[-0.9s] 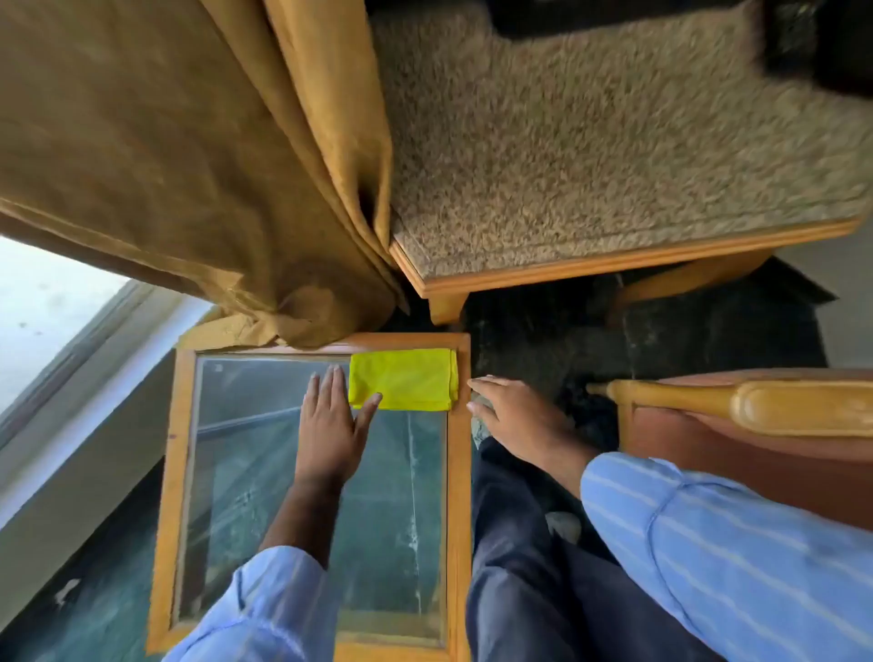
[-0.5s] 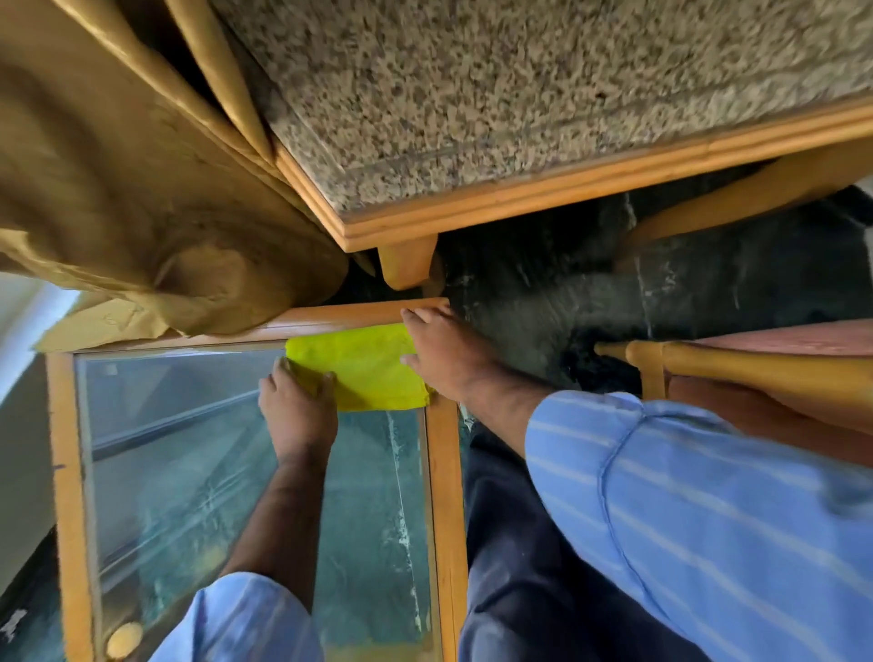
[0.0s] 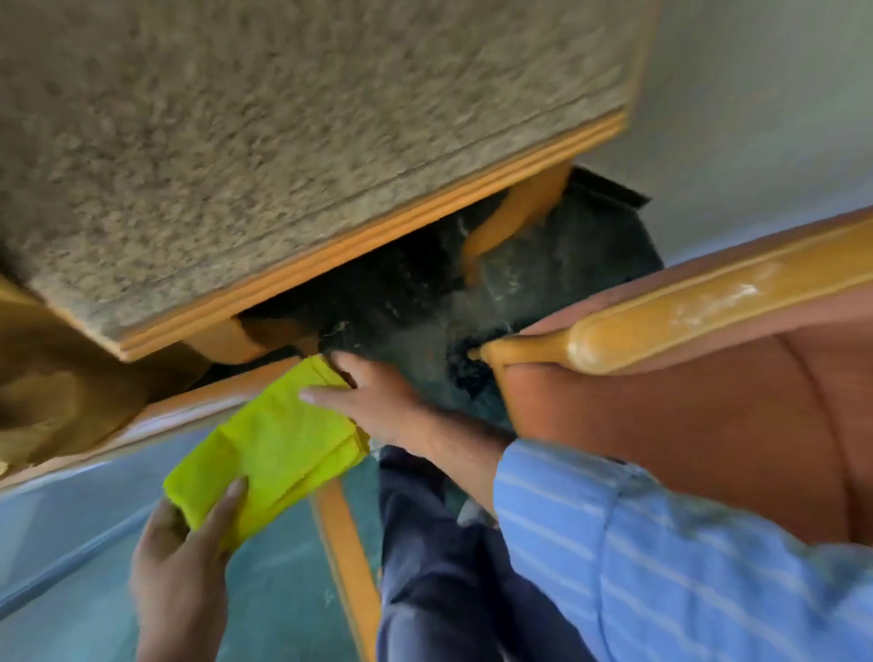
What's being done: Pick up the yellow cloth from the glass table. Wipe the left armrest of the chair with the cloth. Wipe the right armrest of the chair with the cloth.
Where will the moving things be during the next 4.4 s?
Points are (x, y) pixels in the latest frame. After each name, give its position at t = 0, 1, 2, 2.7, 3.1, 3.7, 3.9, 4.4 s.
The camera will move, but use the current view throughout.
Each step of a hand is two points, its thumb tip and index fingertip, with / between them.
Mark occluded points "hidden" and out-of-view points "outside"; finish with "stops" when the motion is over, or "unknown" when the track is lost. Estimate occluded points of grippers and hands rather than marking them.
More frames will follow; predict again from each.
folded yellow cloth: (267, 449) (786, 271) (659, 335) (716, 306) (733, 327) (728, 345) outside outside
left hand: (245, 484)/(234, 468) (697, 301)/(673, 275) (647, 362)/(648, 305) (693, 336)/(710, 275) (746, 314)/(736, 243) (828, 318)/(769, 299) outside outside
right hand: (316, 393)/(327, 372) (836, 255)/(852, 235) outside outside outside (673, 359)/(651, 371) (842, 491)/(809, 480) outside

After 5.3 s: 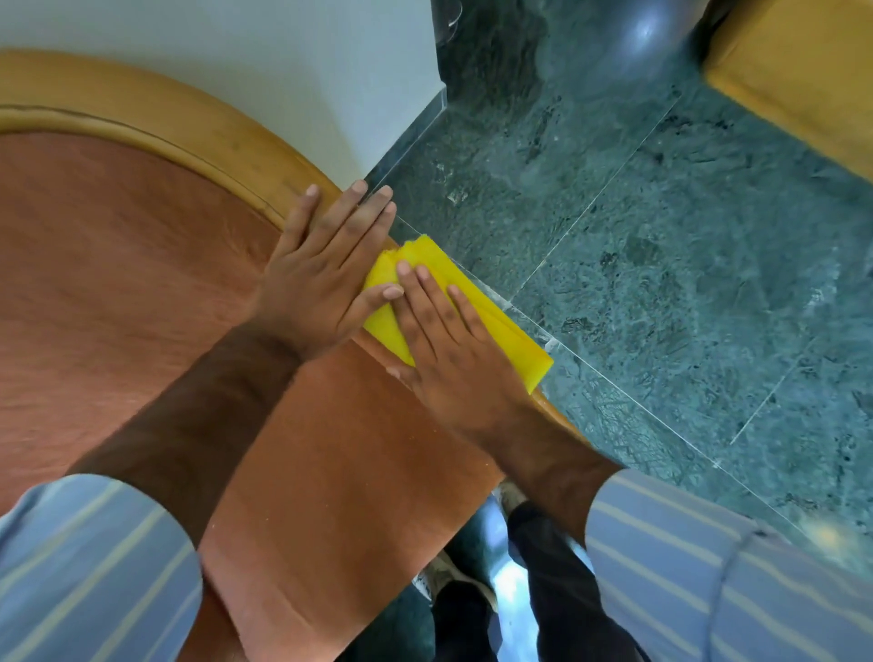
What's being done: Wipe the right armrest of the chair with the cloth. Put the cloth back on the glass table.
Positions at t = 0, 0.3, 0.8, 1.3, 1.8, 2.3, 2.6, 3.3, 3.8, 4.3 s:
folded yellow cloth: (464, 308) (536, 407) (451, 311) (530, 411) (518, 426) (368, 448) (96, 646) outside outside outside
left hand: (396, 275)/(384, 199) (399, 281)/(381, 196) (398, 278)/(379, 196) (407, 284)/(377, 197) (461, 401)/(433, 400) (294, 483)/(284, 456) outside outside outside outside
right hand: (393, 355)/(405, 282) (488, 459)/(499, 391) (369, 342)/(391, 271) (464, 453)/(485, 380) (548, 469)/(584, 452) (405, 461)/(417, 411) (118, 614)/(125, 567) outside outside outside

